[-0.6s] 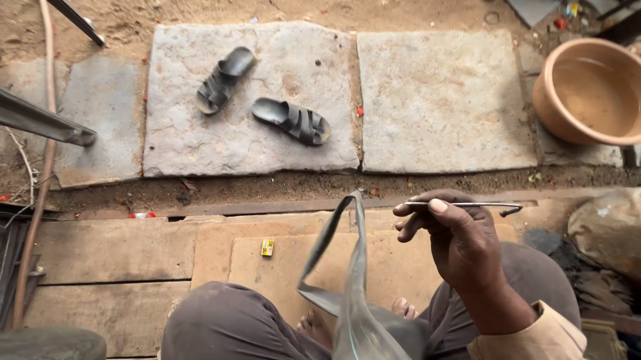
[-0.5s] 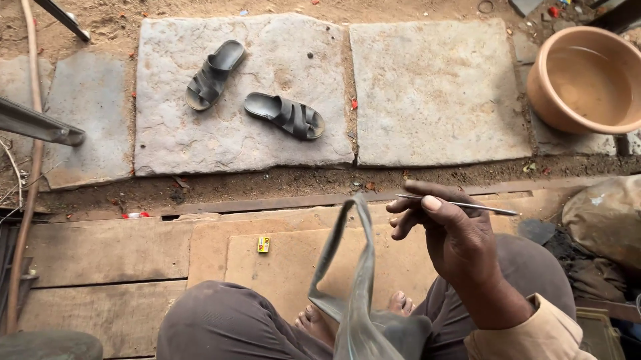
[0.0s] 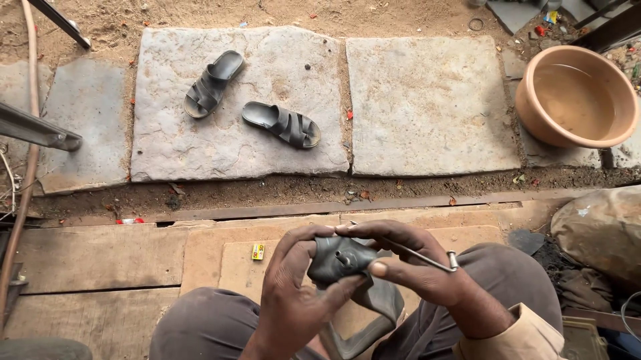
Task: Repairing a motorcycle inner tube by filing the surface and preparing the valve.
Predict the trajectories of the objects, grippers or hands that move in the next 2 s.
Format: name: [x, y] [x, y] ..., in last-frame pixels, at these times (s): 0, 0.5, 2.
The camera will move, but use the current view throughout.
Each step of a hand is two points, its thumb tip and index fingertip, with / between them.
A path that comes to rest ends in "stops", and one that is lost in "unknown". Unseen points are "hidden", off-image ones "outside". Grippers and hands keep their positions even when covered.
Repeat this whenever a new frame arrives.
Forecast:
thin metal rod tool with bent end: [419, 255] [407, 257] [404, 245]
left hand: [361, 283]/[334, 252] [360, 264]/[310, 215] [343, 253]/[324, 268]
right hand: [377, 263]/[351, 231] [365, 247]/[356, 233] [370, 247]/[356, 248]

